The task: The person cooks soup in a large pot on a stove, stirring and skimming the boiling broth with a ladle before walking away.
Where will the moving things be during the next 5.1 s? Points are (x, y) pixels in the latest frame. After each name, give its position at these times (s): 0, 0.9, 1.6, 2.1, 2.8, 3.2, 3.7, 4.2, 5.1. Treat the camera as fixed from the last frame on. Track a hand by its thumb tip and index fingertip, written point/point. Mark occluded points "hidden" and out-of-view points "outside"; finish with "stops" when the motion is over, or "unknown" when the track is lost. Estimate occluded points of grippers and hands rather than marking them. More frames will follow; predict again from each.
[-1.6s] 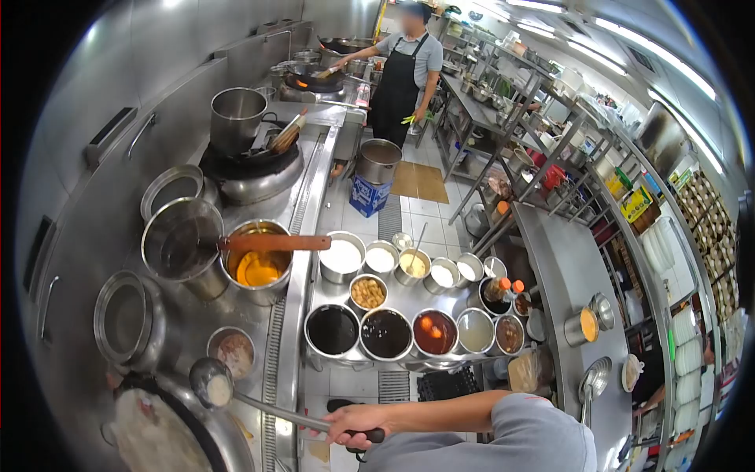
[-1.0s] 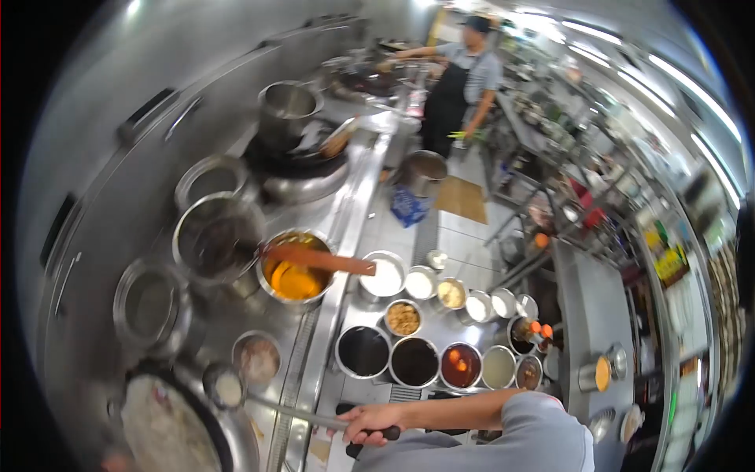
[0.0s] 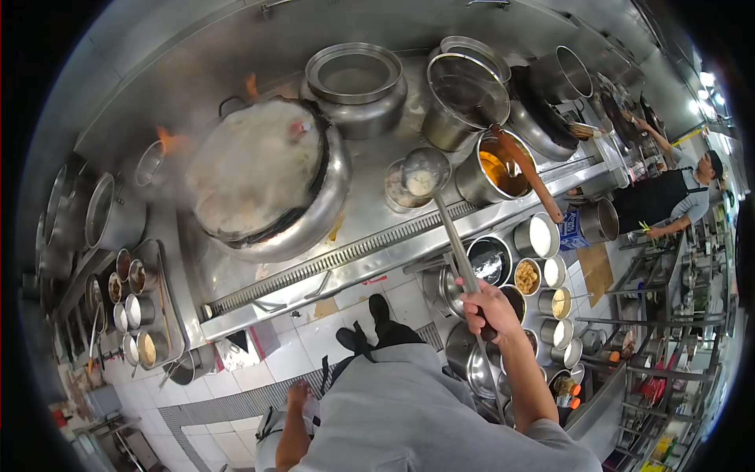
long-handled steel ladle: (452, 234) (332, 132) (354, 91) (364, 92) (295, 123) (244, 182) (222, 239) (224, 249) (283, 233)
left hand: (307, 384)/(309, 385) (312, 388)/(310, 386) (324, 385)/(322, 384) (333, 393)/(332, 391) (329, 393)/(327, 392) (339, 397)/(337, 396) (316, 387)/(313, 384) (318, 394)/(319, 393) (313, 383)/(312, 380)
right hand: (465, 298)/(460, 285) (380, 193)/(385, 180) (380, 143)/(385, 146) (380, 92)/(372, 100) (323, 131)/(320, 142) (292, 215)/(296, 212) (274, 277)/(275, 253) (279, 291)/(283, 268) (352, 288)/(349, 269)

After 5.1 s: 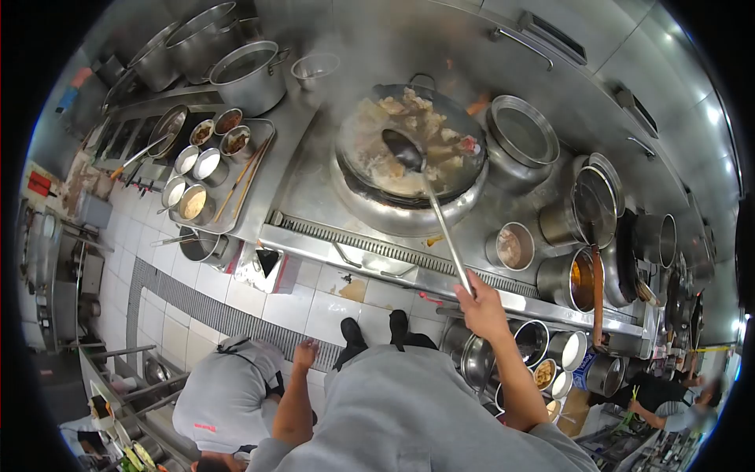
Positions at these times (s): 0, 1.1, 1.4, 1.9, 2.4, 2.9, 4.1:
long-handled steel ladle: (438, 212) (438, 222) (423, 222) (377, 200) (463, 227) (540, 292) (404, 162)
left hand: (315, 345)/(315, 341) (312, 344)/(311, 342) (312, 344)/(312, 343) (312, 345)/(310, 344) (311, 356)/(313, 357) (322, 333)/(321, 329) (311, 362)/(310, 360)
right hand: (461, 291)/(465, 275) (466, 283)/(456, 283) (441, 276)/(433, 279) (390, 237)/(382, 243) (493, 288)/(475, 281) (525, 341)/(526, 333) (453, 210)/(451, 183)

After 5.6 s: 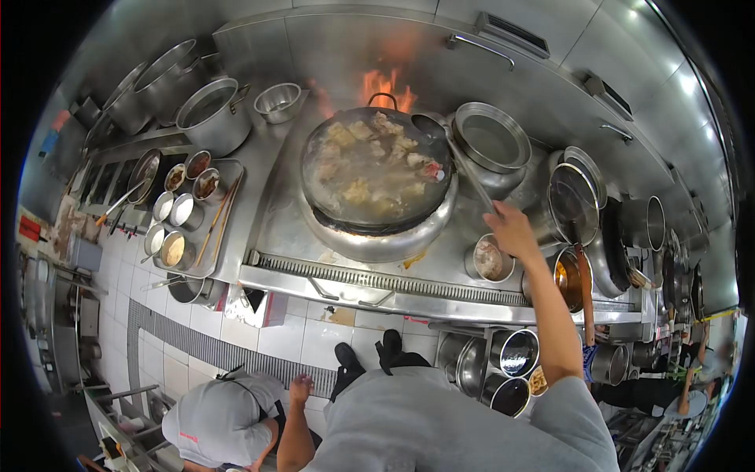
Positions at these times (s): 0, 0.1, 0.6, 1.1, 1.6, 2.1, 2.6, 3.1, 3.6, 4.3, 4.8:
long-handled steel ladle: (468, 172) (484, 170) (477, 181) (419, 171) (394, 181) (383, 193) (387, 197) (396, 204) (494, 256) (522, 287) (465, 240)
left hand: (309, 379)/(309, 377) (309, 375)/(309, 373) (311, 369)/(310, 366) (312, 374)/(311, 371) (313, 388)/(312, 387) (307, 375)/(306, 371) (311, 385)/(309, 384) (312, 380)/(310, 376) (310, 370)/(310, 369) (308, 365)/(306, 362) (311, 371)/(310, 368)
right hand: (492, 216)/(497, 202) (519, 223)/(523, 205) (521, 227)/(521, 208) (463, 225)/(464, 209) (423, 241)/(422, 225) (401, 243)/(404, 234) (417, 232)/(413, 236) (429, 243)/(420, 245) (525, 312)/(507, 305) (514, 352)/(517, 340) (510, 301)/(511, 272)

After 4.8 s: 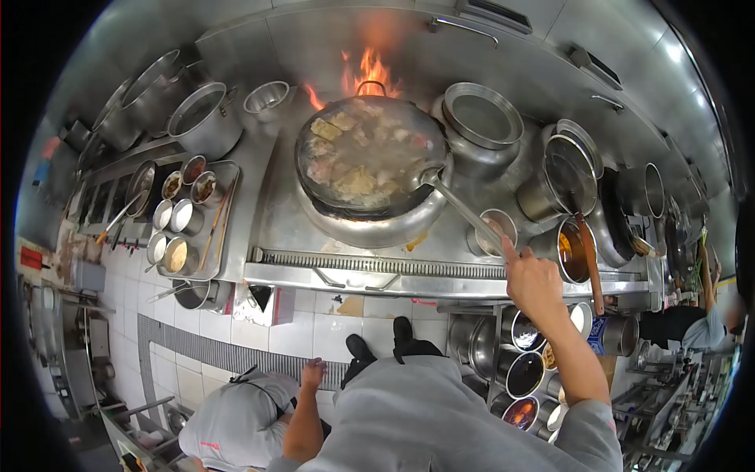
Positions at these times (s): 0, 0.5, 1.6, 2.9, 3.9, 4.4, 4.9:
long-handled steel ladle: (465, 212) (461, 171) (377, 156) (413, 216) (450, 203) (447, 176) (470, 136)
left hand: (323, 363)/(322, 361) (326, 375)/(326, 374) (328, 376)/(326, 374) (324, 367)/(322, 365) (328, 366)/(325, 363) (329, 368)/(326, 366) (328, 380)/(327, 378)
right hand: (516, 270)/(514, 241) (508, 221)/(502, 195) (409, 194)/(408, 194) (466, 275)/(462, 265) (501, 267)/(505, 251) (486, 237)/(490, 224) (488, 185)/(494, 178)

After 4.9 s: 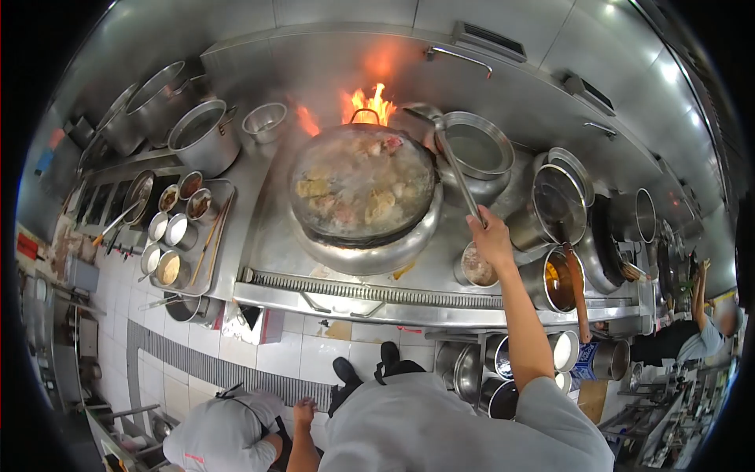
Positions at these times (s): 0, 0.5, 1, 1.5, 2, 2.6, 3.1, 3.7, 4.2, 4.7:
long-handled steel ladle: (457, 169) (494, 152) (488, 102) (509, 171) (484, 143) (514, 142) (497, 172) (516, 218) (482, 284) (518, 267)
left hand: (313, 401)/(311, 399) (313, 399)/(313, 396) (321, 404)/(320, 402) (315, 392)/(314, 389) (316, 400)/(315, 397) (323, 391)/(321, 388) (320, 399)/(318, 397) (314, 382)/(313, 378) (313, 393)/(312, 390) (314, 389)/(314, 387)
right hand: (472, 218)/(479, 211) (491, 162)/(490, 165) (491, 104)/(491, 106) (507, 191)/(509, 196) (499, 136)/(483, 138) (512, 168)/(511, 173) (513, 176)/(502, 177) (540, 239)/(527, 234) (496, 331)/(489, 321) (522, 329)/(522, 314)

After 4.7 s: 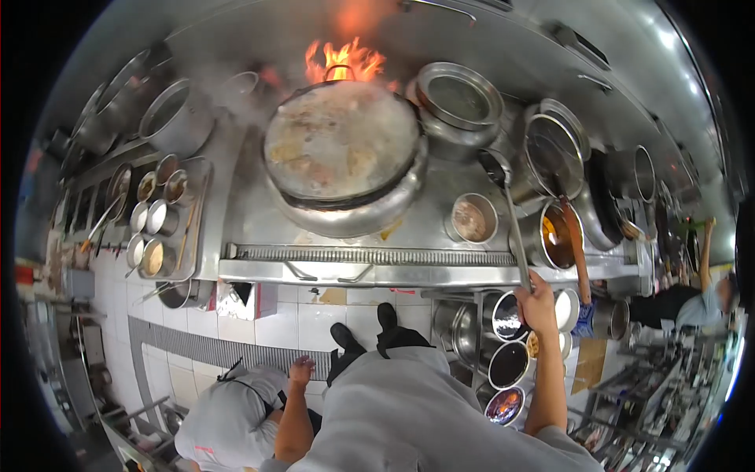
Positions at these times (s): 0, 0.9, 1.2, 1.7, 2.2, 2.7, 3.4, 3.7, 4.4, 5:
long-handled steel ladle: (513, 222) (485, 121) (482, 121) (485, 109) (411, 102) (402, 110) (409, 219) (376, 229) (404, 245) (495, 257)
left hand: (310, 361)/(310, 359) (311, 370)/(310, 369) (312, 373)/(310, 370) (312, 367)/(311, 364) (327, 350)/(326, 345) (376, 310)/(376, 307) (358, 317)/(360, 312) (318, 346)/(319, 346) (332, 332)/(332, 328) (400, 304)/(402, 304)
right hand: (520, 290)/(519, 273) (486, 151)/(489, 154) (497, 128)/(487, 131) (512, 129)/(496, 127) (449, 124)/(431, 125) (421, 144)/(419, 144) (452, 289)/(445, 275) (409, 298)/(404, 289) (447, 305)/(421, 294) (502, 315)/(494, 307)

